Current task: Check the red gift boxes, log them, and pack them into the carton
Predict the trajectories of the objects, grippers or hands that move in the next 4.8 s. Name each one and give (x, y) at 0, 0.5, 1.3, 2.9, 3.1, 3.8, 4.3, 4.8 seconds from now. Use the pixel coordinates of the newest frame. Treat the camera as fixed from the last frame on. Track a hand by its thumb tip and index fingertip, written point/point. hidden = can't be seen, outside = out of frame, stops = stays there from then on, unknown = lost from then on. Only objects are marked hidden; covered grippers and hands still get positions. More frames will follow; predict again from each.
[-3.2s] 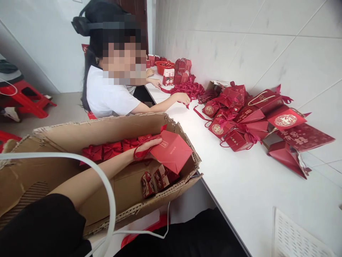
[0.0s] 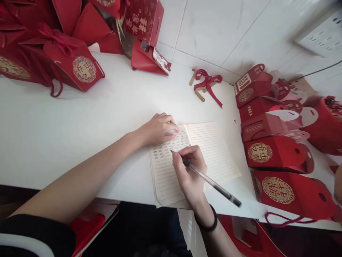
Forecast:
black and clear pen: (206, 178) (189, 165) (192, 167) (214, 171) (223, 185) (222, 182) stops
red gift box with ribbon: (74, 64) (74, 64) (74, 64) (67, 69) (103, 104) (115, 171) stops
left hand: (174, 136)/(177, 134) (176, 137)/(180, 134) (176, 136)/(180, 135) (62, 70)/(26, 42) (94, 122)/(61, 80) (60, 159)/(66, 164) (55, 196)/(70, 170) (50, 175)/(74, 159)
right hand: (177, 153)/(181, 158) (164, 154)/(173, 167) (167, 156)/(176, 167) (217, 183)/(215, 177) (208, 188)/(204, 178) (136, 185)/(137, 191) (138, 166)/(143, 173) (138, 169)/(147, 176)

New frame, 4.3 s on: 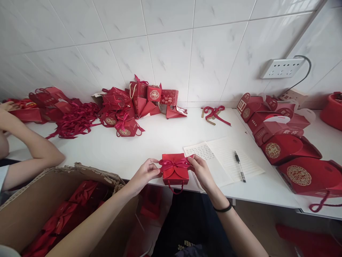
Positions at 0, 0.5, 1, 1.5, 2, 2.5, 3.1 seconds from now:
left hand: (162, 169)/(160, 164) (160, 161)/(162, 159) (166, 166)/(166, 167) (164, 163)/(163, 164) (164, 170)/(163, 173) (163, 162)/(161, 163) (164, 162)/(158, 170)
right hand: (188, 155)/(190, 163) (189, 155)/(192, 164) (180, 157)/(182, 158) (180, 161)/(179, 157) (179, 166)/(180, 162) (179, 164)/(182, 163) (182, 158)/(189, 171)

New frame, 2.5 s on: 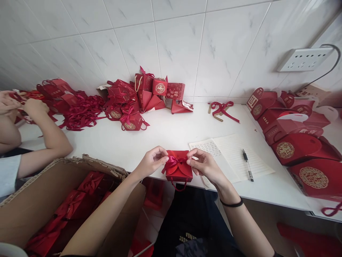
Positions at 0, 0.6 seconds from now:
left hand: (169, 157)/(166, 158) (169, 157)/(163, 165)
right hand: (186, 160)/(189, 159) (189, 154)/(195, 167)

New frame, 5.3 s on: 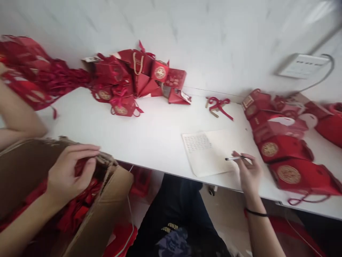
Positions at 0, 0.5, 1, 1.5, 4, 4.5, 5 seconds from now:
black and clear pen: (236, 158) (213, 146) (216, 151) (217, 151) hidden hidden (139, 217)
red gift box with ribbon: (123, 106) (123, 106) (123, 106) (123, 106) (29, 160) (2, 202) (118, 176)
left hand: (96, 161)/(99, 151) (197, 126)/(199, 127) (198, 132)/(201, 134) (198, 133)/(201, 135) outside/(16, 169) outside (66, 190)/(104, 183)
right hand: (235, 157)/(242, 156) (201, 141)/(201, 145) (199, 146)/(207, 152) (200, 147)/(206, 153) unknown

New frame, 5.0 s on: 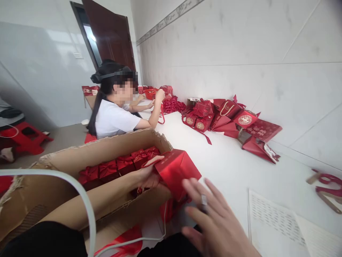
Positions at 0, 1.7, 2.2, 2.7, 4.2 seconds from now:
black and clear pen: (204, 202) hidden outside outside (329, 256)
red gift box with ribbon: (177, 173) (119, 186) hidden hidden hidden
left hand: (165, 158)/(176, 169) (115, 199)/(118, 177) unknown

